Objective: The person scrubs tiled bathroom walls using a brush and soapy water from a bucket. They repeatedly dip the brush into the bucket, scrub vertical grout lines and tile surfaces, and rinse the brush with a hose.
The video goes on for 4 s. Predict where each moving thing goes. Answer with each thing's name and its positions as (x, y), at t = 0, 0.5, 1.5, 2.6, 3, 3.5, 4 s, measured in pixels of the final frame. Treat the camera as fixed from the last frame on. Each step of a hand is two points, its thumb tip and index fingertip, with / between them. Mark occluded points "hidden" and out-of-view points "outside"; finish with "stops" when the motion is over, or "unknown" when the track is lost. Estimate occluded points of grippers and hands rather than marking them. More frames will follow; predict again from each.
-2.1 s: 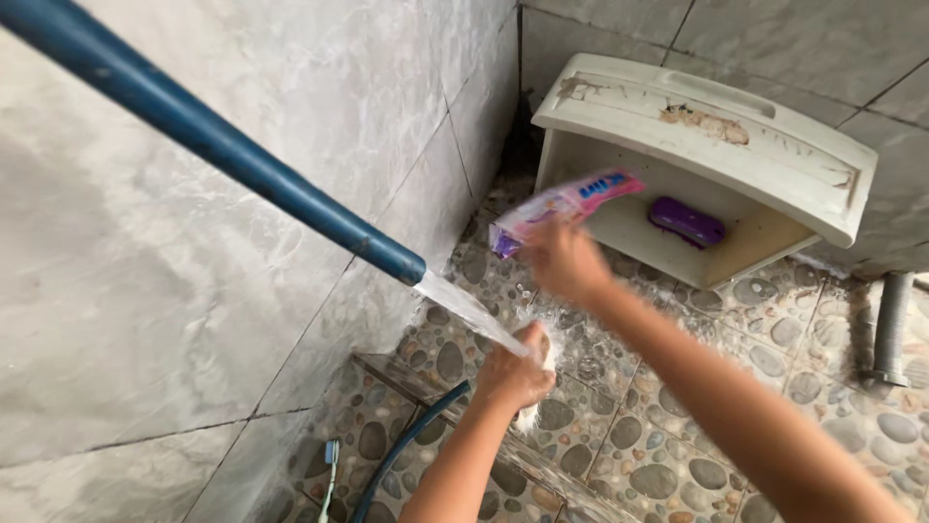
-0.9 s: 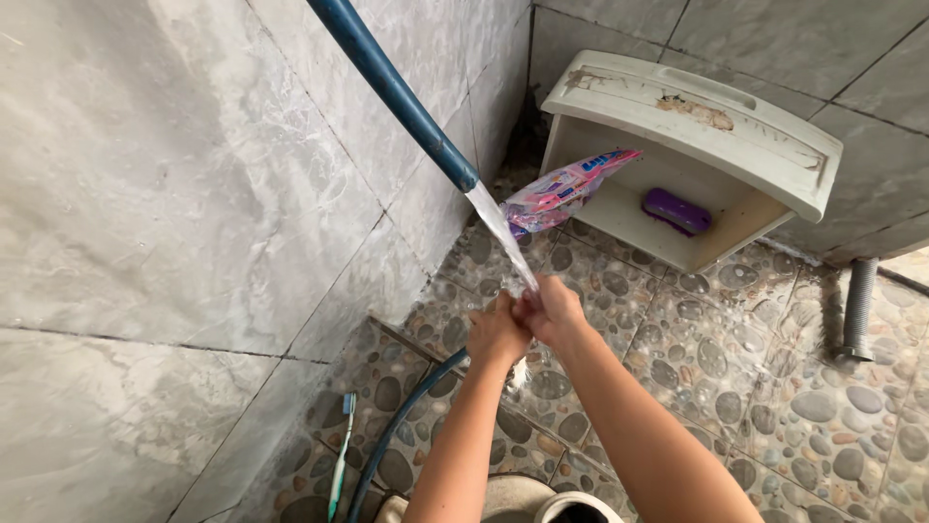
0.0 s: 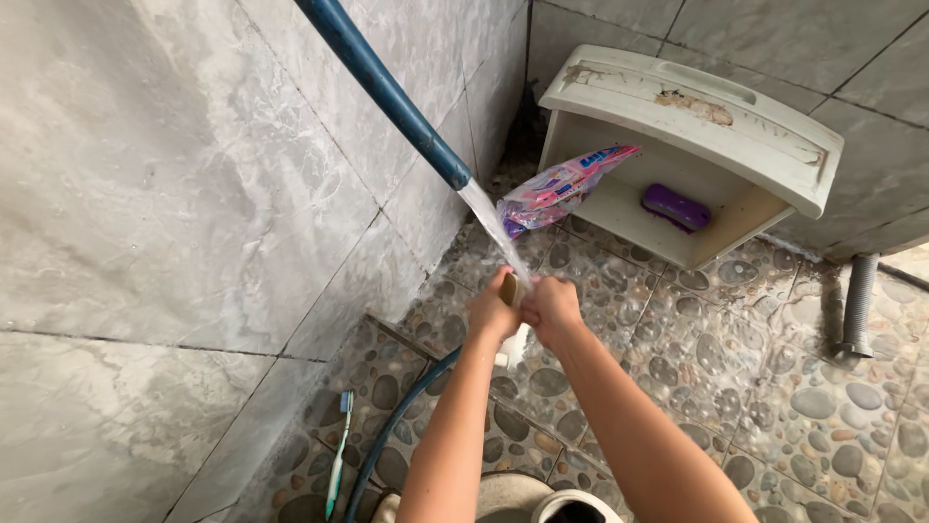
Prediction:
wooden scrub brush with white bristles: (511, 317) (513, 320) (457, 425) hidden hidden hidden hidden
left hand: (524, 307)/(507, 268) (533, 321)/(523, 294) (460, 468)/(445, 372) unknown
right hand: (538, 283)/(532, 283) (527, 281)/(520, 295) (559, 302)/(544, 239) outside unknown

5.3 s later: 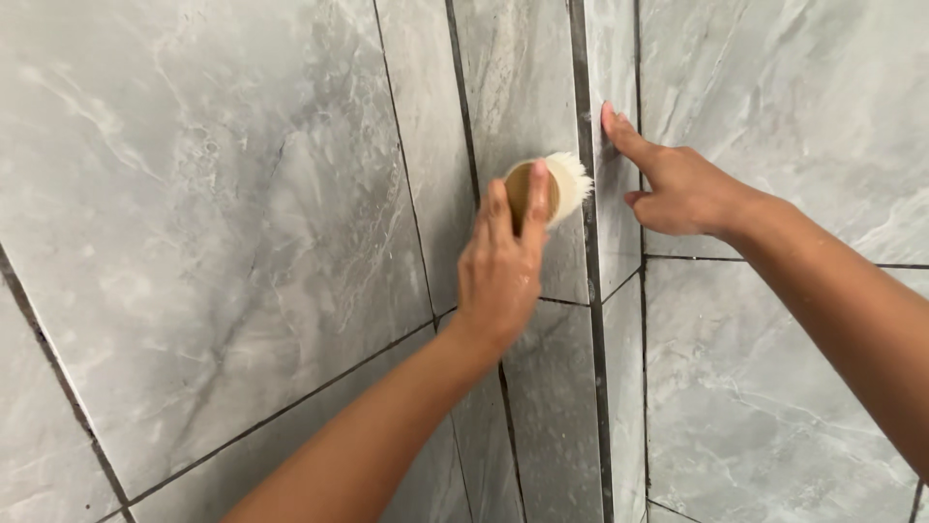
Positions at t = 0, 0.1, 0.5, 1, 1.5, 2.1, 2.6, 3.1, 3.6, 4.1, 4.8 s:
wooden scrub brush with white bristles: (546, 192) (527, 141) (526, 52) (492, 11) (550, 125) (556, 305) (533, 326) (523, 211) (511, 193) (534, 379) (529, 362)
left hand: (535, 213)/(534, 150) (520, 179)/(516, 105) (521, 123)/(517, 30) (498, 59)/outside (553, 180)/(530, 89) (563, 333)/(546, 287) (528, 362)/(534, 311) (526, 261)/(517, 203) (528, 260)/(502, 189) (547, 407)/(526, 364) (548, 386)/(515, 354)
right hand: (632, 197)/(607, 102) (644, 194)/(605, 107) (654, 222)/(609, 130) (660, 236)/(619, 146) (696, 247)/(664, 213) (686, 263)/(667, 229) (768, 230)/(766, 179) (773, 239)/(771, 185) (760, 252)/(753, 195) (607, 273)/(609, 204) (581, 285)/(594, 221)

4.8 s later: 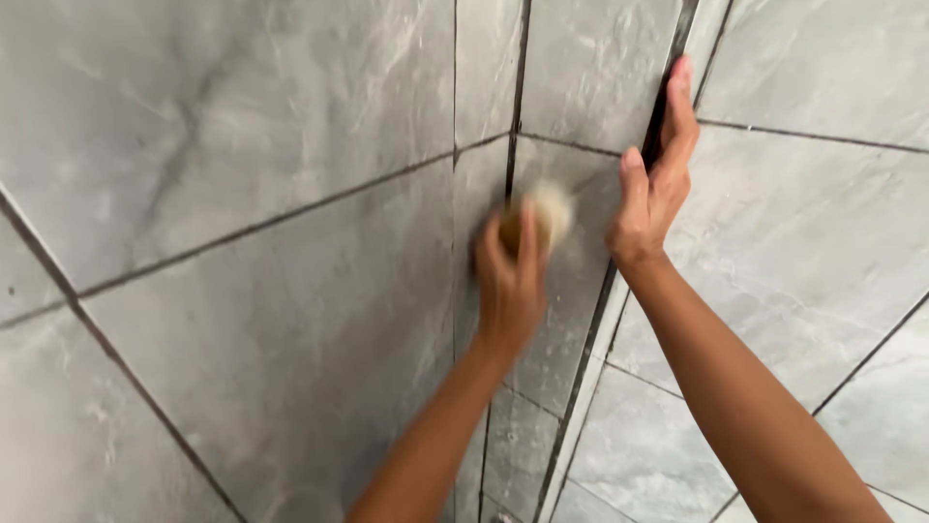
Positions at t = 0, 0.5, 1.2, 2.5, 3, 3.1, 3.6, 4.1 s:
wooden scrub brush with white bristles: (534, 222) (527, 277) (547, 282) (536, 302) (530, 245) (518, 320) (516, 203) (510, 219)
left hand: (541, 250)/(527, 209) (547, 297)/(513, 257) (561, 301)/(550, 271) (558, 320)/(526, 279) (540, 278)/(514, 240) (539, 328)/(503, 297) (536, 240)/(504, 203) (531, 263)/(506, 229)
right hand: (631, 155)/(678, 85) (627, 149)/(673, 89) (644, 152)/(655, 100) (635, 224)/(651, 167) (639, 172)/(650, 142) (639, 180)/(653, 149) (620, 189)/(632, 157) (610, 191)/(622, 159)

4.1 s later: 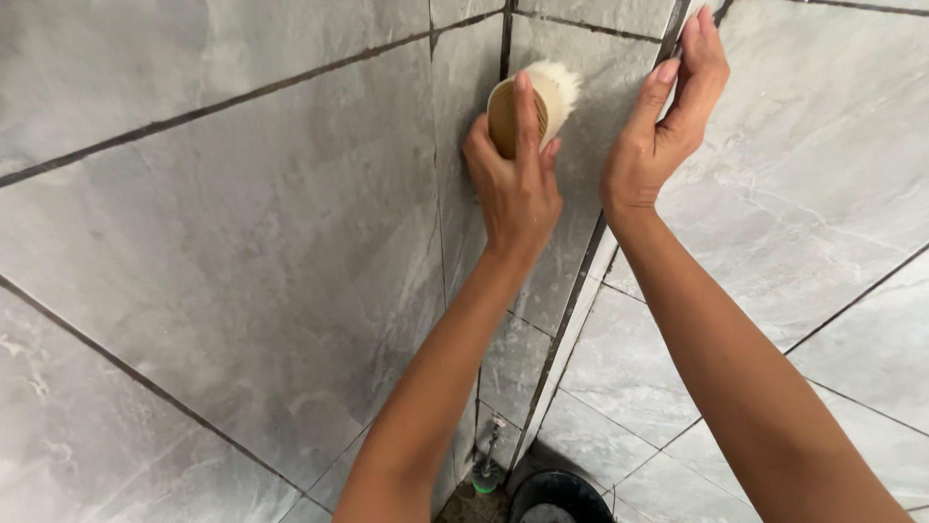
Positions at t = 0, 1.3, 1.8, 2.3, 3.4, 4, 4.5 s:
wooden scrub brush with white bristles: (530, 108) (566, 48) (546, 199) (544, 268) (531, 150) (517, 246) (513, 252)
left hand: (549, 166)/(525, 120) (585, 105)/(563, 33) (561, 229)/(540, 181) (555, 285)/(536, 242) (551, 193)/(511, 149) (534, 272)/(493, 244) (522, 268)/(499, 247)
right hand: (668, 70)/(691, 22) (685, 94)/(699, 38) (667, 131)/(672, 79) (667, 173)/(668, 131) (634, 242)/(645, 193) (604, 286)/(630, 214) (590, 297)/(613, 257)

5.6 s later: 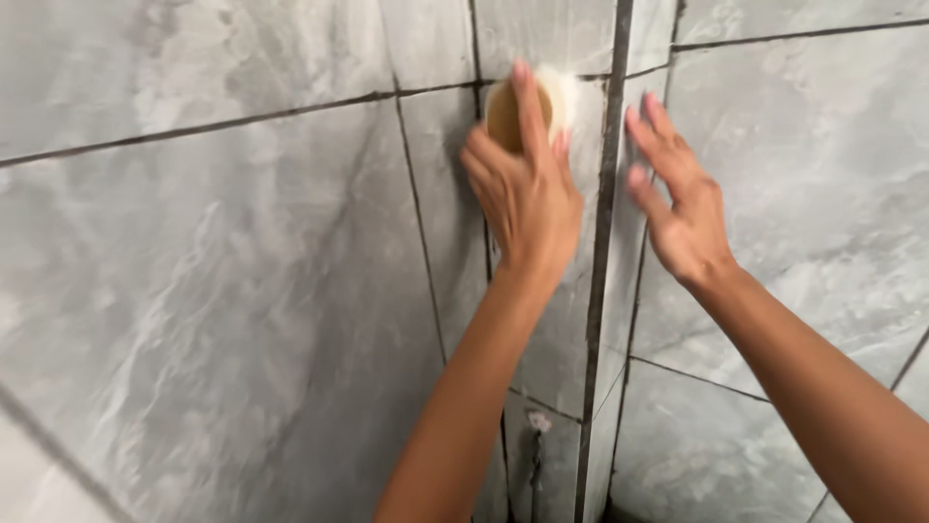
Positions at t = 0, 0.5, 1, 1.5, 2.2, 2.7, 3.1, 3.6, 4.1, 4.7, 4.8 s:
wooden scrub brush with white bristles: (528, 109) (532, 213) (554, 101) (556, 62) (552, 141) (550, 263) (523, 183) (479, 60) (490, 112) (512, 231) (505, 172)
left hand: (564, 143)/(521, 78) (563, 235)/(528, 178) (583, 148)/(548, 78) (582, 104)/(548, 40) (577, 179)/(538, 124) (575, 276)/(533, 235) (548, 216)/(507, 171) (517, 79)/(477, 24) (501, 155)/(504, 72) (515, 260)/(527, 191) (507, 209)/(524, 133)
right hand: (627, 184)/(631, 121) (606, 268)/(622, 143) (613, 260)/(617, 147) (628, 253)/(622, 139) (652, 238)/(627, 141) (665, 247)/(627, 138) (661, 250)/(630, 140) (653, 251)/(627, 141) (648, 255)/(636, 135) (638, 260)/(641, 136) (641, 258)/(640, 135)

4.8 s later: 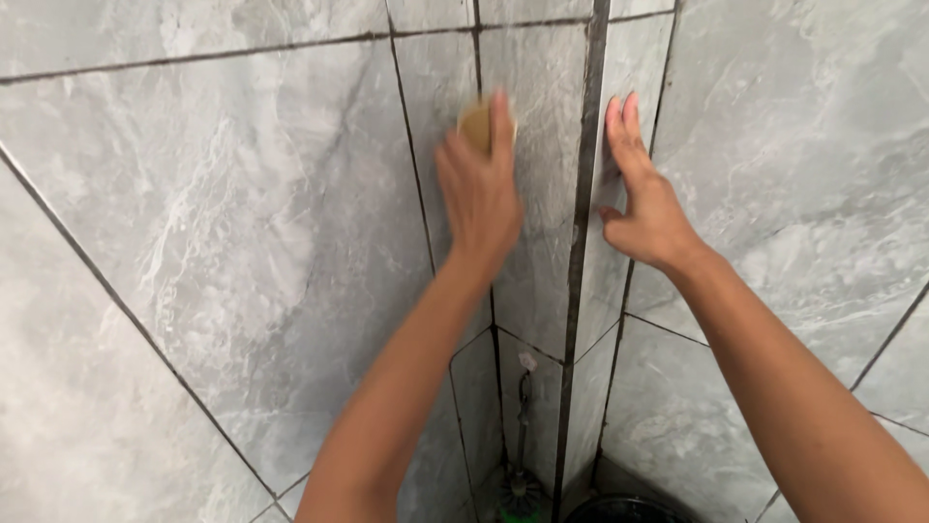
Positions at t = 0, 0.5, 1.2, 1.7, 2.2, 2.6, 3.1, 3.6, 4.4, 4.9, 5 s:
wooden scrub brush with white bristles: (486, 128) (498, 252) (509, 329) (498, 284) (501, 255) (513, 318) (511, 337) (515, 356) (509, 357) (498, 357) (513, 356)
left hand: (490, 165)/(502, 91) (516, 271)/(505, 226) (524, 335)/(491, 303) (515, 303)/(476, 271) (518, 272)/(467, 245) (529, 320)/(481, 300) (523, 342)/(481, 325) (525, 350)/(475, 328) (488, 351)/(484, 358) (478, 356)/(488, 357) (483, 363)/(490, 357)
right hand: (610, 218)/(611, 97) (616, 221)/(611, 98) (595, 221)/(616, 112) (591, 227)/(608, 169) (607, 294)/(608, 259) (596, 329)/(595, 298) (591, 325)/(594, 294) (591, 338)/(589, 304) (525, 392)/(507, 356) (514, 384)/(480, 353) (534, 386)/(493, 360)

